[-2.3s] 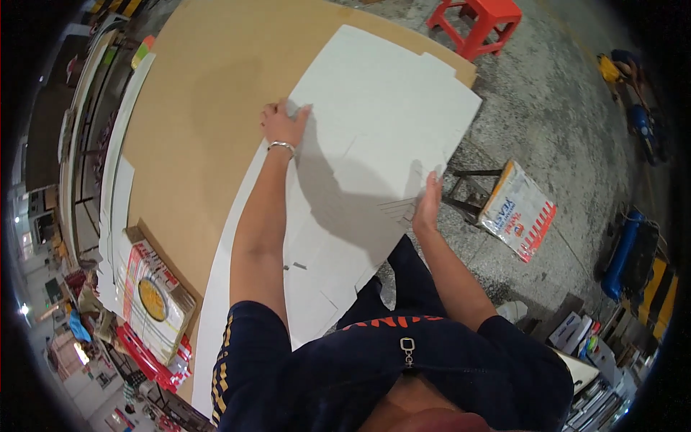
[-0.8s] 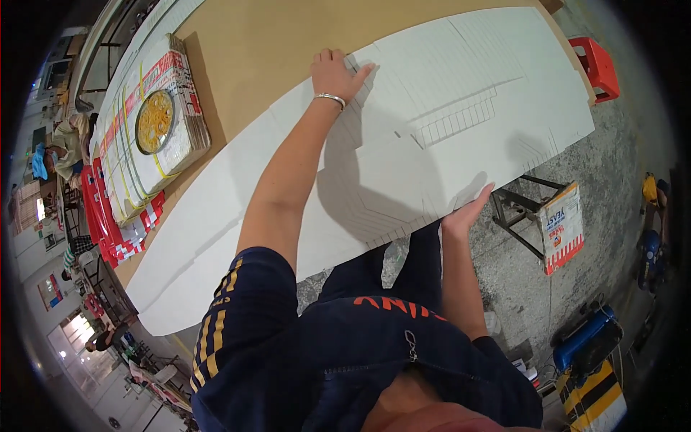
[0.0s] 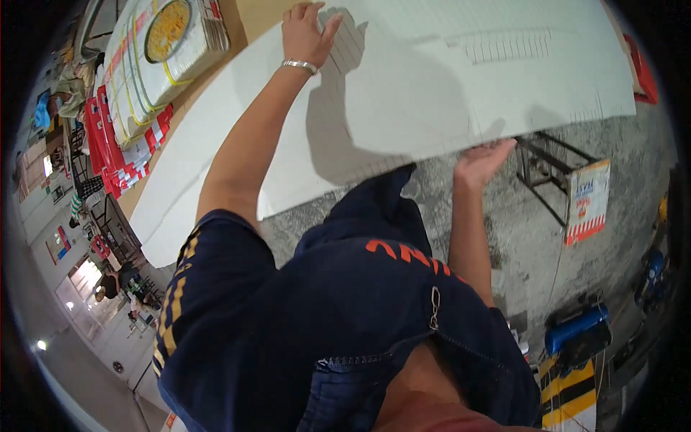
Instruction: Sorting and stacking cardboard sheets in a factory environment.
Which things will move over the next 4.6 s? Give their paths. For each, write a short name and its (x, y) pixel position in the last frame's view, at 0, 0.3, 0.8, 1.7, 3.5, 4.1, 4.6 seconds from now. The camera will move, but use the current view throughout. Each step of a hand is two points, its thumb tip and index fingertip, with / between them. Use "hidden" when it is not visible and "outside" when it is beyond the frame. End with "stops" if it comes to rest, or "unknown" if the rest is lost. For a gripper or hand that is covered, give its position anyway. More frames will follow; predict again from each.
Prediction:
metal stool with a yeast-bag-covered seat: (572, 194) (572, 194) (572, 194) (572, 194) (581, 194) (566, 184) (474, 135)
left hand: (343, 24)/(326, 14) (339, 91)/(329, 79) (286, 118)/(273, 103) (226, 156)/(224, 148) (272, 180)/(262, 155) (290, 209)/(271, 190) (293, 304)/(281, 303)
right hand: (513, 141)/(499, 121) (487, 131)/(477, 118) (408, 146)/(402, 125) (339, 179)/(329, 160) (573, 209)/(563, 193) (571, 199)/(560, 183) (485, 135)/(466, 130)

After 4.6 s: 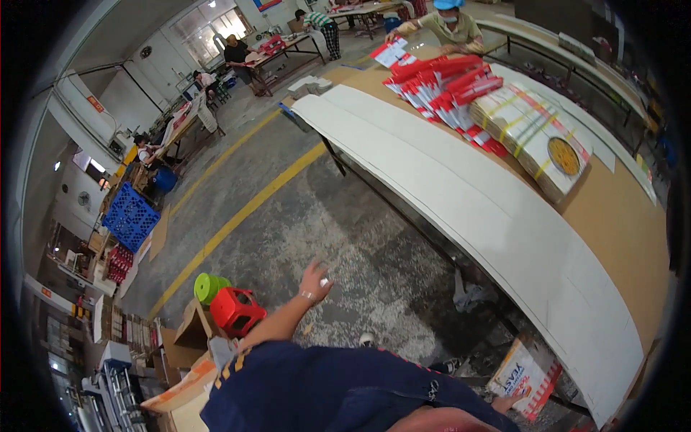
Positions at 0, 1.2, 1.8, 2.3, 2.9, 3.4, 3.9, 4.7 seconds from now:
metal stool with a yeast-bag-covered seat: (521, 378) (372, 257) (311, 209) (258, 180) (223, 167) (230, 144) (248, 121) (280, 98)
left hand: (329, 286)/(324, 271) (291, 309)/(290, 308) (254, 276)/(253, 276) (241, 225)/(243, 229) (216, 199)/(225, 202) (235, 165)/(240, 170) (250, 144)/(251, 146) (284, 121)/(285, 125)
right hand: (525, 385)/(518, 373) (389, 231)/(395, 234) (325, 214)/(339, 214) (272, 182)/(280, 186) (230, 166)/(239, 165) (231, 148)/(239, 145) (252, 121)/(261, 121) (268, 97)/(276, 98)

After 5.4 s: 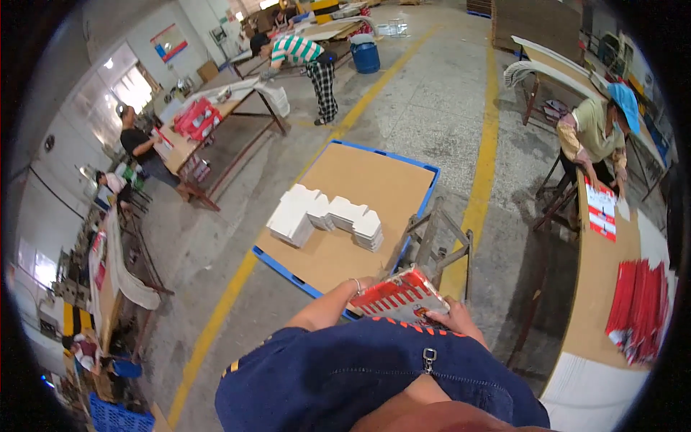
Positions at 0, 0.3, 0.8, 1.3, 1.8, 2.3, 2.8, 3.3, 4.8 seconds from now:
metal stool with a yeast-bag-covered seat: (410, 283) (423, 246) (434, 207) (441, 166) (440, 133) (455, 127) (450, 103) (443, 85) (420, 55)
left hand: (375, 286)/(377, 290) (398, 249)/(399, 255) (406, 218)/(405, 222) (423, 193)/(420, 197) (425, 160)/(425, 164) (443, 151)/(440, 155) (443, 121)/(440, 128) (433, 103)/(431, 107) (412, 64)/(413, 67)
right hand: (428, 317)/(442, 304) (441, 273)/(455, 265) (456, 214)/(464, 209) (472, 158)/(470, 155) (466, 121)/(464, 118) (476, 111)/(476, 109) (471, 93)/(469, 95) (458, 75)/(459, 76) (428, 48)/(430, 49)

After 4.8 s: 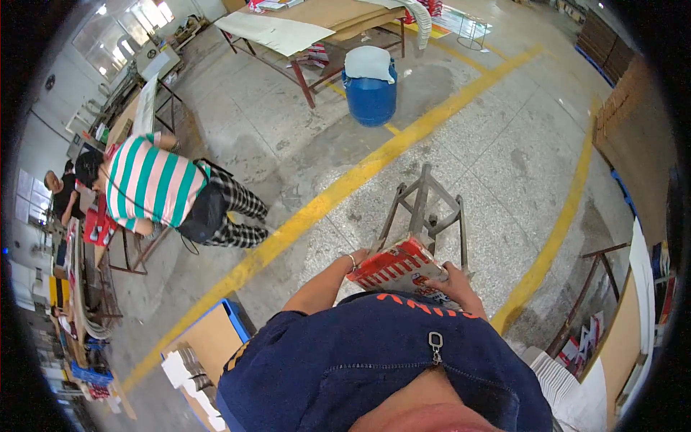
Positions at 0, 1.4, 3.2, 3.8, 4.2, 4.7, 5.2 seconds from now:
metal stool with a yeast-bag-covered seat: (408, 253) (345, 132) (334, 112) (340, 110) (342, 115) (348, 105) (356, 103)
left hand: (375, 260)/(375, 263) (337, 158)/(339, 165) (337, 171)/(340, 178) (334, 145)/(339, 148) (342, 144)/(349, 147) (343, 128)/(350, 132) (345, 125)/(354, 127)
right hand: (426, 286)/(441, 269) (369, 115)/(367, 111) (340, 87)/(335, 87) (339, 88)/(335, 89) (341, 95)/(336, 98) (349, 87)/(342, 91) (357, 86)/(352, 87)

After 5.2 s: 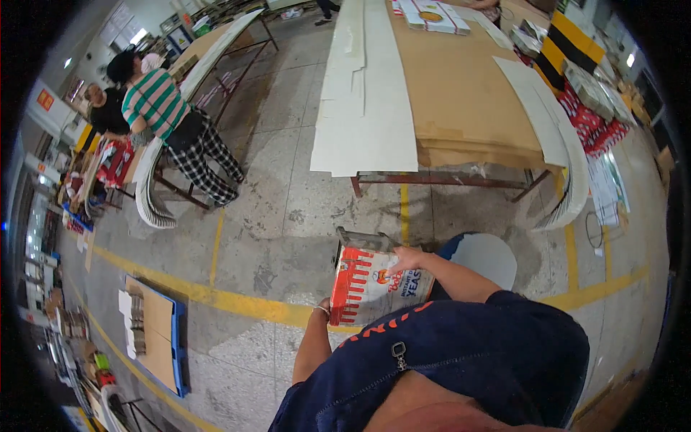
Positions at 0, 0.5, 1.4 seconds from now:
metal stool with a yeast-bag-covered seat: (378, 283) (387, 290) (401, 312)
left hand: (345, 297)/(355, 302) (354, 306)/(364, 308) (322, 290)/(355, 305)
right hand: (388, 277)/(394, 256) (396, 280)/(399, 262) (394, 270)/(434, 262)

